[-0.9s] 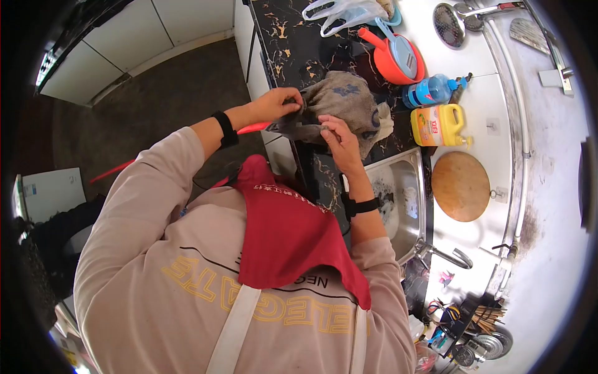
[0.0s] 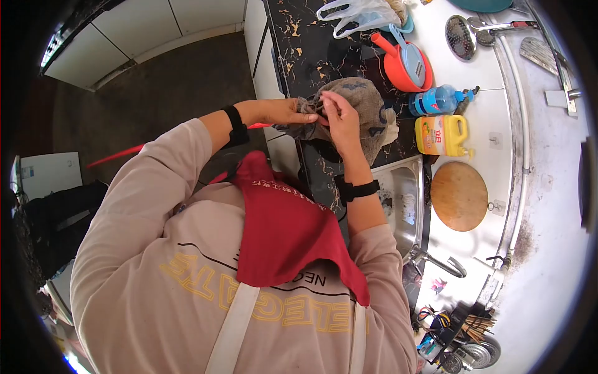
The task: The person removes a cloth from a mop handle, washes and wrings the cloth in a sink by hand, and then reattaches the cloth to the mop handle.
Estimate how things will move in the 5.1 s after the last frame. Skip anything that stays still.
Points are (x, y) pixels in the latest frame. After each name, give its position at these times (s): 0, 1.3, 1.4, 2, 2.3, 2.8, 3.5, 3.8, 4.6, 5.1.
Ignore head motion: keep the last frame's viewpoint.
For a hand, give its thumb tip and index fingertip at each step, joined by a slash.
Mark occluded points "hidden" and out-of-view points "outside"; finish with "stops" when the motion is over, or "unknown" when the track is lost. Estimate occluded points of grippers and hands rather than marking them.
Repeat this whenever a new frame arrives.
left hand: (315, 122)/(316, 126) (291, 107)/(298, 107) (294, 112)/(302, 110) (289, 131)/(296, 127) (284, 130)/(297, 123) (291, 127)/(296, 119) (299, 125)/(291, 117) (295, 121)/(294, 119) stops
right hand: (326, 99)/(324, 96) (295, 133)/(298, 129) (293, 139)/(294, 135) (314, 126)/(308, 118) (311, 122)/(305, 115) (306, 126)/(301, 129) (302, 133)/(298, 129) (303, 132)/(303, 122) (306, 125)/(302, 127) (311, 117)/(316, 117)

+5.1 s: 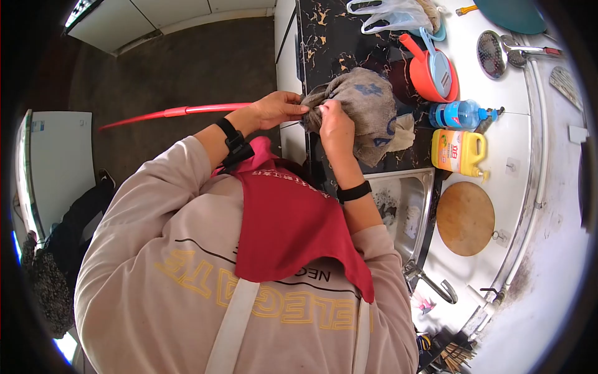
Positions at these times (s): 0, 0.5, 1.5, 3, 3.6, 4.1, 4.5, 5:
gray cloth with blue print: (361, 110) (357, 109) (356, 99) (356, 99) (356, 101) (354, 101) (356, 101) (349, 99)
left hand: (306, 108)/(307, 106) (298, 105)/(304, 104) (290, 88)/(293, 84) (294, 74)/(295, 77) (288, 80)/(288, 79) (308, 95)/(307, 75) (309, 112)/(311, 99) (280, 114)/(287, 82)
right hand: (323, 107)/(328, 108) (321, 110)/(323, 106) (328, 119)/(328, 118) (320, 97)/(317, 104) (322, 108)/(322, 114) (321, 107)/(320, 111) (325, 104)/(322, 107) (331, 115)/(330, 111)

